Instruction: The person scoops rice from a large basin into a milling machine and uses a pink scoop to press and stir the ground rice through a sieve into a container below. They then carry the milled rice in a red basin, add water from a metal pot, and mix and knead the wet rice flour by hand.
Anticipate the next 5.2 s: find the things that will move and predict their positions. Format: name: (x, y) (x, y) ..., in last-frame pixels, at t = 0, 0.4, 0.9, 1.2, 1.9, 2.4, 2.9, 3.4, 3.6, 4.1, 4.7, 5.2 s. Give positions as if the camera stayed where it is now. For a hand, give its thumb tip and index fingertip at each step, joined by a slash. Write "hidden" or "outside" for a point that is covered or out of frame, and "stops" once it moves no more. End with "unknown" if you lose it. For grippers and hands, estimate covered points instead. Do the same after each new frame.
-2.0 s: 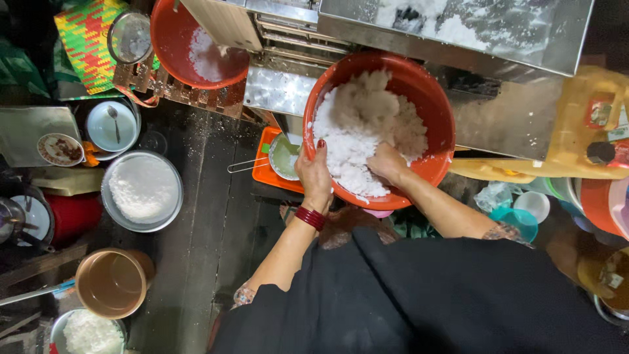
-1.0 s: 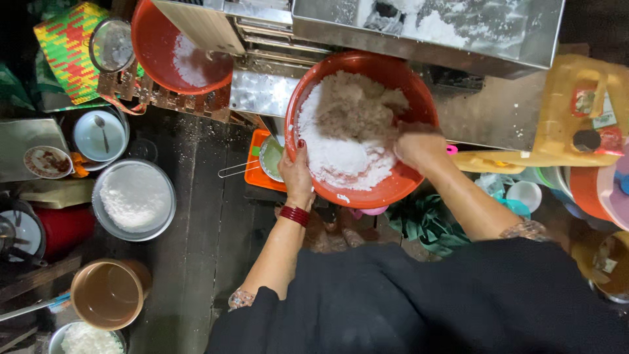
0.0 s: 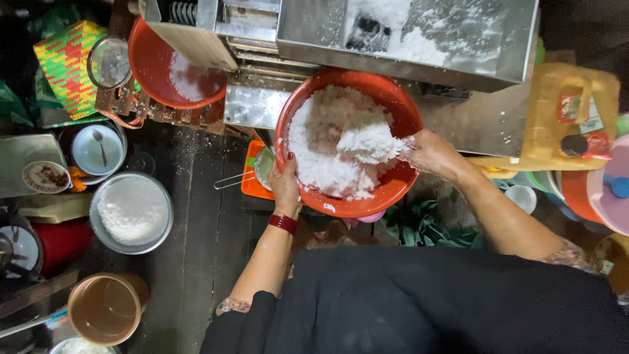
large red basin of rice: (349, 144) (349, 143) (349, 143) (355, 138) (357, 135) (355, 138) (354, 138) (358, 137) stops
pink plastic scoop: (391, 147) (435, 126) (424, 50) (405, 122) (402, 137) (400, 147) (433, 50) (393, 109) (351, 100) (323, 133) (376, 124) (345, 182)
left hand: (293, 158)/(292, 149) (294, 156)/(294, 150) (294, 157)/(294, 150) (304, 158)/(301, 150) stops
right hand: (398, 154)/(400, 156) (445, 138)/(440, 138) (449, 57)/(402, 68) (411, 139)/(410, 134) (366, 158)/(371, 161) (410, 156)/(398, 151) (452, 40)/(425, 52) (393, 126)/(382, 108) (356, 112)/(351, 100) (340, 136)/(337, 137) (358, 123)/(364, 113) (356, 190)/(348, 181)

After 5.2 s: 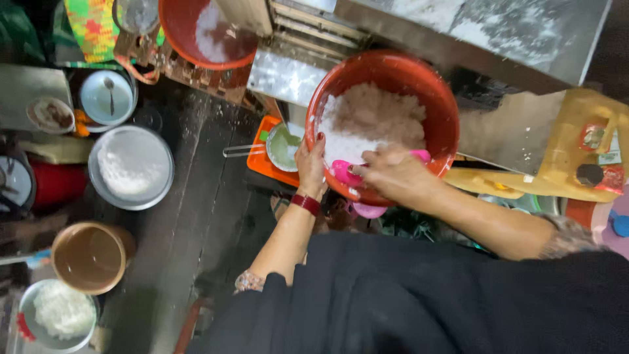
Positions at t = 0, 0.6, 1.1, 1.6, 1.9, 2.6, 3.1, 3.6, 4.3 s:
large red basin of rice: (381, 128) (388, 127) (391, 128) (386, 132) (381, 132) (375, 132) (374, 133) (372, 135) (369, 144)
pink plastic scoop: (362, 170) (404, 110) (429, 154) (415, 145) (406, 138) (407, 143) (407, 146) (495, 92) outside
left hand: (323, 139)/(322, 132) (335, 146)/(330, 137) (336, 145)/(330, 135) (329, 147)/(326, 141) (322, 145)/(321, 137) (317, 139)/(316, 128) (315, 141)/(315, 131) stops
right hand: (371, 179)/(365, 169) (410, 128)/(417, 124) (427, 158)/(431, 157) (386, 151)/(394, 159) (410, 153)/(414, 147) (370, 136)/(368, 132) (407, 151)/(408, 157) (509, 105)/(492, 104) (557, 5)/outside

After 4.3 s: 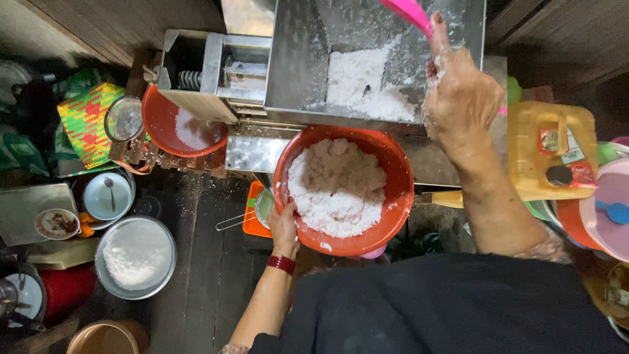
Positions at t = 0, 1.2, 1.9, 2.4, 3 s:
large red basin of rice: (343, 191) (342, 190) (346, 185) (346, 167) (344, 166)
pink plastic scoop: (419, 20) (388, 66) (371, 69) (387, 99) (408, 136)
left hand: (293, 203)/(291, 193) (291, 204)/(289, 193) (295, 200)/(295, 194) (298, 190)/(296, 184) (298, 184)/(294, 176)
right hand: (439, 67)/(439, 16) (406, 76)/(410, 79) (378, 73)/(382, 69) (386, 57)/(399, 54) (416, 145)/(420, 148)

